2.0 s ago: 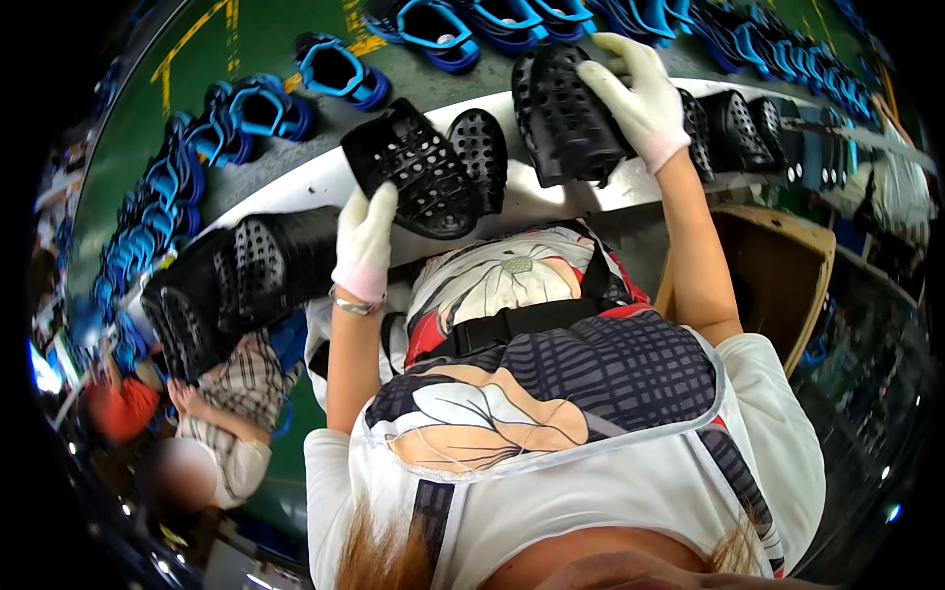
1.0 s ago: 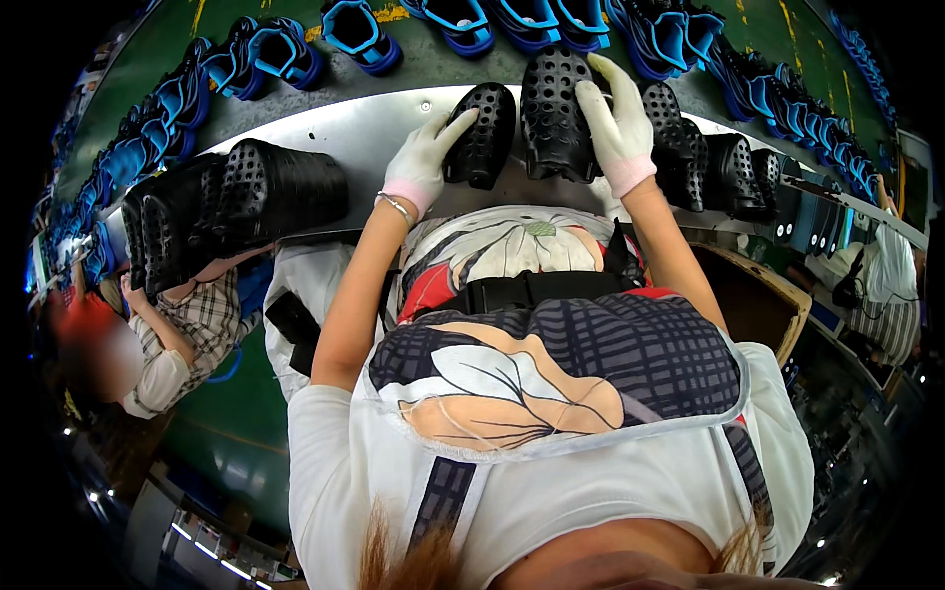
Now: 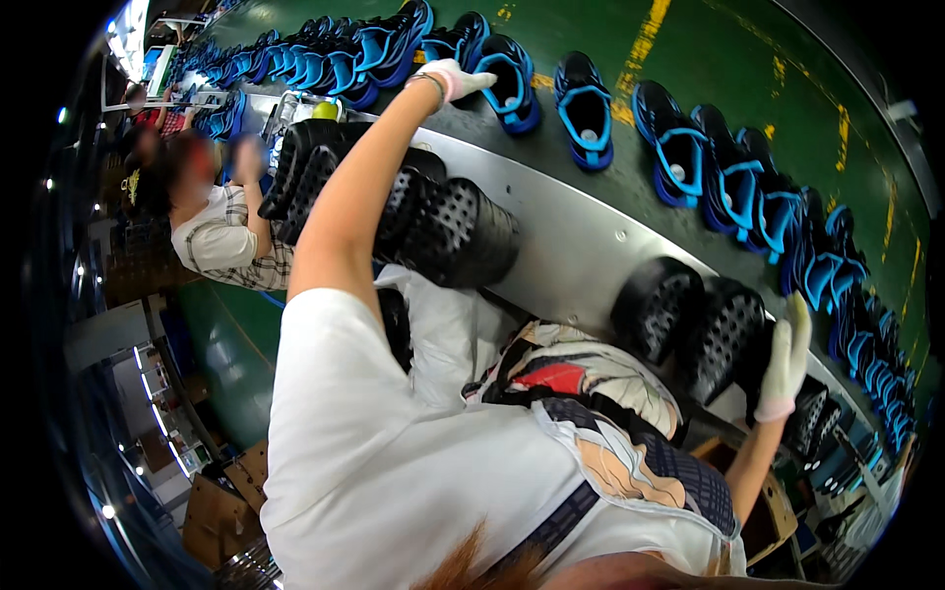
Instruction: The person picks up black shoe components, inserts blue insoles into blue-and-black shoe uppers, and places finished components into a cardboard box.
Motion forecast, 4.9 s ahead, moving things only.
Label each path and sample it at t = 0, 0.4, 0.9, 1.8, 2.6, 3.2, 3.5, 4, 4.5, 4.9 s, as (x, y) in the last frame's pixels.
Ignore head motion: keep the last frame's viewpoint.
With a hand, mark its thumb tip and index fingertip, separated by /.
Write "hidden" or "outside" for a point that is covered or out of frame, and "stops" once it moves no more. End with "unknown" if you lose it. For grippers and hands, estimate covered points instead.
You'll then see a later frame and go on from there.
black perforated shoe insert: hidden hidden hidden (790, 406) (835, 372) (624, 196) (665, 175) (645, 107) hidden hidden
blue and black sneaker: (461, 47) (450, 47) (539, 88) (631, 114) (631, 114) (631, 114) (631, 114) (623, 105) (618, 102) (589, 93)
blue and black sneaker: (508, 83) (496, 86) (596, 120) (689, 147) stops
left hand: (494, 84)/(453, 77) (479, 83)/(460, 74) (575, 102)/(562, 96) (631, 130)/(625, 107) (727, 168)/(722, 147) (611, 160)/(629, 166) (638, 164)/(647, 166) (658, 160)/(648, 142) (656, 155)/(643, 149) (604, 130)/(592, 119)
right hand: (783, 323)/(796, 295) (776, 309)/(785, 289) (756, 356)/(769, 338) (774, 442)/(797, 419) (803, 416)/(842, 399) (635, 231)/(662, 223) (671, 194)/(700, 196) (633, 116)/(652, 121) (631, 115)/(633, 112) (779, 213)/(778, 205)

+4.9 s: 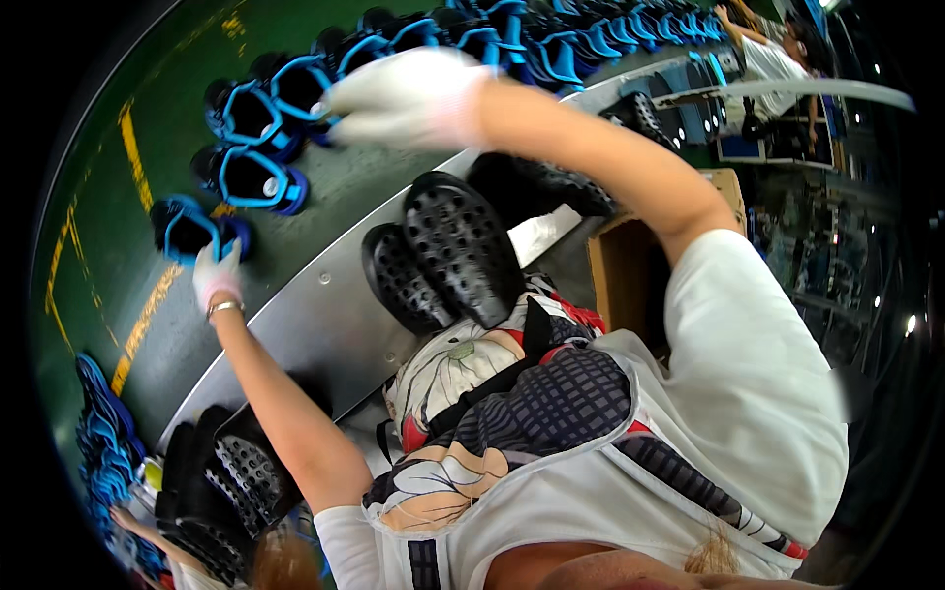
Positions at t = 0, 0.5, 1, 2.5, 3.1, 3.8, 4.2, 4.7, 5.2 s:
black perforated shoe insert: hidden (639, 127) (651, 126) (225, 207) hidden hidden hidden hidden hidden
black perforated shoe insert: hidden hidden hidden hidden hidden (630, 162) (611, 157) (650, 140) (306, 240)
blue and black sneaker: (198, 233) (182, 263) (162, 296) stops
blue and black sneaker: (254, 178) (254, 178) (254, 178) (214, 205) (223, 200) (183, 253) (176, 265) stops
left hand: (233, 240)/(221, 243) (232, 269)/(204, 256) (254, 269)/(232, 255) (272, 217)/(256, 210) (273, 219)/(270, 220) (215, 272)/(188, 256) (271, 277)/(250, 259) (274, 258)/(254, 240) (216, 219)/(272, 164)
right hand: (351, 128)/(352, 114) (662, 161)/(659, 138) (671, 159)/(670, 134) (230, 206)/(259, 172) (239, 206)/(238, 203) (635, 111)/(631, 105) (629, 194)/(630, 156) (660, 185)/(670, 149) (383, 265)/(351, 189)

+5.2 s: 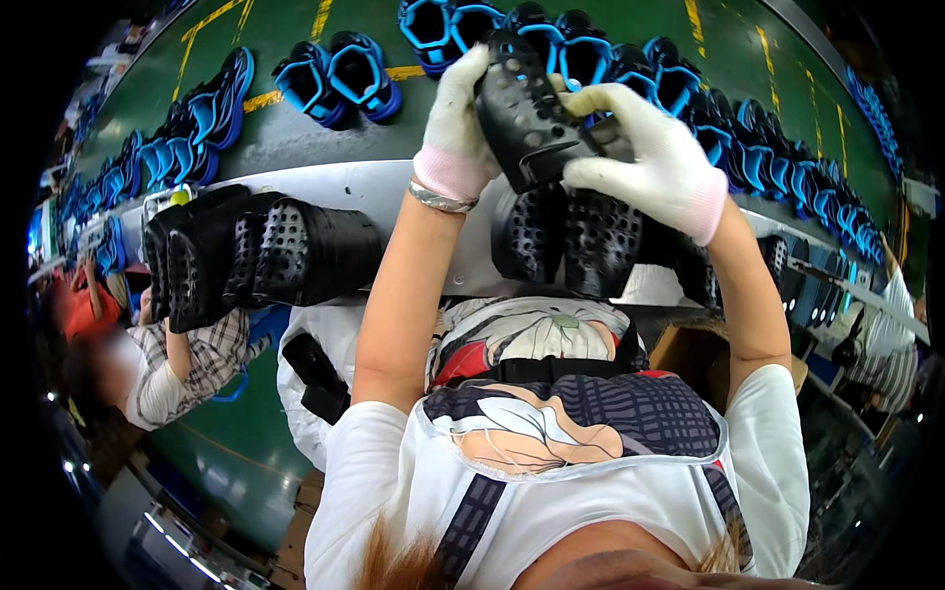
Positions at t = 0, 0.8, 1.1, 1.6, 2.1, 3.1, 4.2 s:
black perforated shoe insert: (529, 115) (440, 43) (412, 58) hidden hidden hidden hidden
blue and black sneaker: (428, 32) (428, 32) (405, 56) (404, 63) (406, 54) (365, 71) (351, 72)
blue and black sneaker: hidden hidden hidden hidden (457, 34) hidden (373, 71)
left hand: (479, 49)/(537, 57) (440, 60)/(428, 49) (450, 86)/(439, 82) (447, 94)/(445, 94) (437, 92)/(432, 89) (369, 104)/(351, 92) (373, 75)/(360, 87)
right hand: (572, 171)/(582, 114) (443, 52)/(480, 49) (421, 56)/(452, 48) (405, 71)/(416, 64) (399, 63)/(408, 54) (780, 283)/(787, 274) (384, 76)/(390, 69)

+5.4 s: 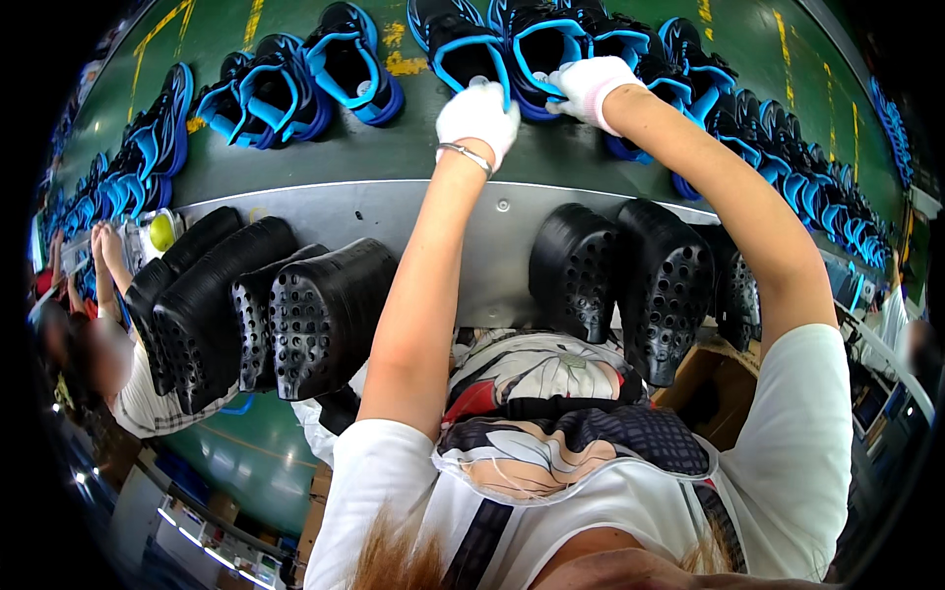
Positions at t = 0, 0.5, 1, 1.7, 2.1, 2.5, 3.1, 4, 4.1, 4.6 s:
black perforated shoe insert: hidden hidden (798, 298) (782, 280) (788, 293) (822, 256) (454, 116) hidden hidden hidden
blue and black sneaker: (465, 53) (443, 61) (391, 58) (298, 84) stops
blue and black sneaker: (539, 56) (539, 56) (539, 56) (539, 56) (539, 56) (539, 56) (539, 56) (392, 58) (390, 59) (380, 51)
left hand: (509, 102)/(494, 103) (484, 109)/(479, 111) (454, 97)/(434, 70) (436, 150)/(423, 125) (438, 150)/(425, 127) (502, 117)/(488, 85) (452, 121)/(482, 103) (445, 98)/(434, 99) (443, 101)/(434, 98) (418, 99)/(408, 101)
right hand: (551, 105)/(538, 77) (730, 167)/(725, 139) (804, 335)/(801, 330) (778, 314)/(787, 300) (777, 326)/(789, 316) (813, 308)/(831, 293) (492, 165)/(531, 136) (391, 82)/(417, 71) (388, 81)/(408, 68) (379, 88)/(395, 77)

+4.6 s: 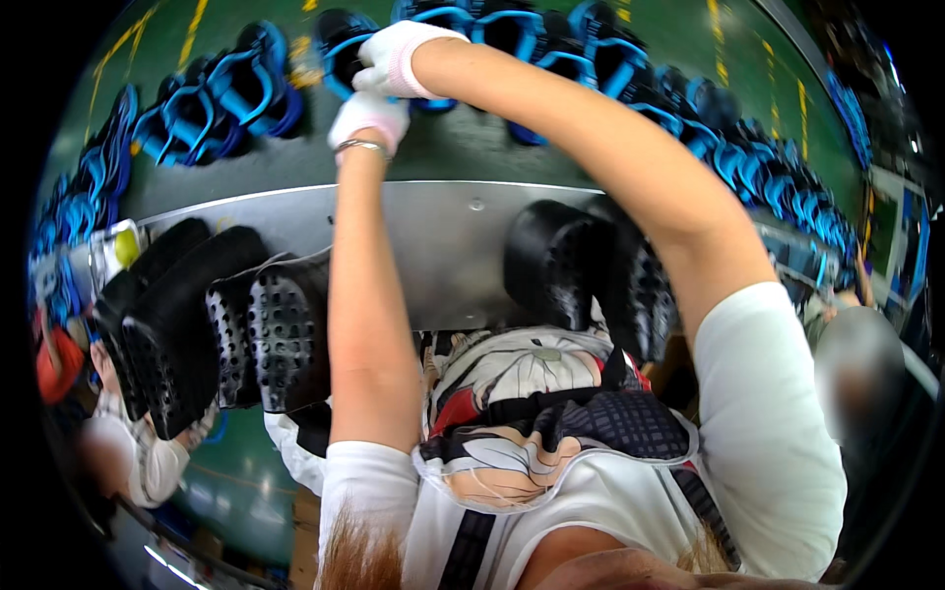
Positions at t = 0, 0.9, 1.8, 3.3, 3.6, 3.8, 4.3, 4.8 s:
black perforated shoe insert: hidden (725, 273) (730, 208) hidden hidden hidden hidden hidden
blue and black sneaker: (351, 56) (298, 80) (298, 80) (298, 80) (298, 80) (298, 80) hidden hidden
blue and black sneaker: hidden (425, 60) hidden (360, 44) (351, 58) (356, 47) (435, 42) (538, 59)
left hand: (390, 104)/(378, 107) (423, 171)/(414, 146) (633, 133)/(612, 103) (402, 88)/(394, 89) (394, 88)/(378, 88) (392, 82)/(373, 78) (455, 99)/(439, 98) (564, 100)/(537, 98)
right hand: (357, 89)/(371, 80) (728, 302)/(739, 282) (737, 275)/(761, 228) (362, 57)/(357, 51) (338, 37)/(344, 36) (368, 56)/(379, 54) (526, 130)/(514, 118) (676, 166)/(674, 144)

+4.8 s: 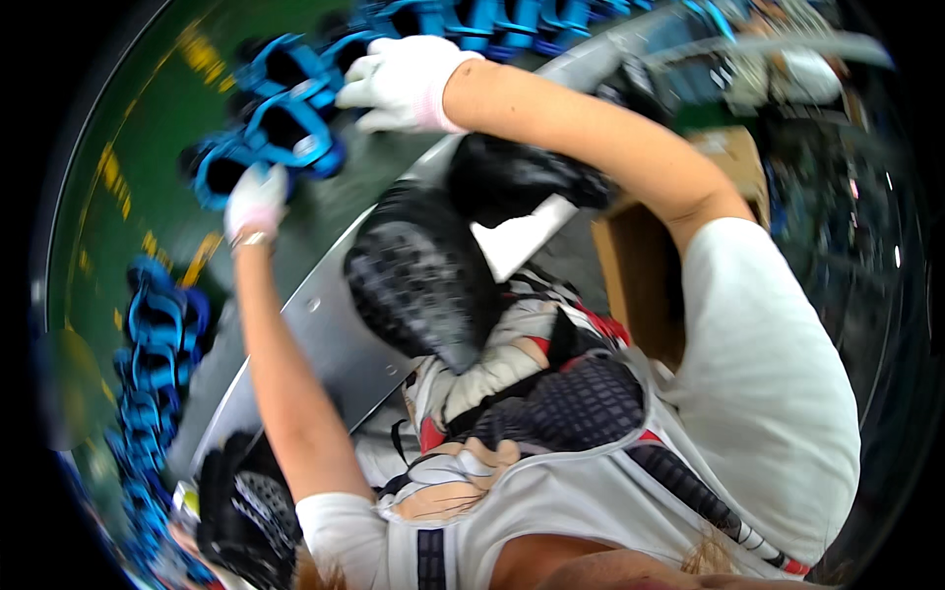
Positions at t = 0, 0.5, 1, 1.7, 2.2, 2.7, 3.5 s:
open cardboard box: (672, 251) (694, 260) (692, 267) (693, 232) (758, 182) (739, 188) (749, 192)
left hand: (281, 161)/(273, 175) (231, 179)/(214, 184) (232, 161)/(226, 177) (706, 159)/(702, 132) (739, 120)/(727, 105) (725, 108)/(717, 92) (727, 128)/(712, 116)
right hand: (375, 119)/(360, 99) (729, 210)/(717, 207) (757, 220)/(749, 221) (720, 224)/(718, 222) (654, 199)/(664, 182) (656, 215)/(666, 208) (645, 234)/(642, 236)

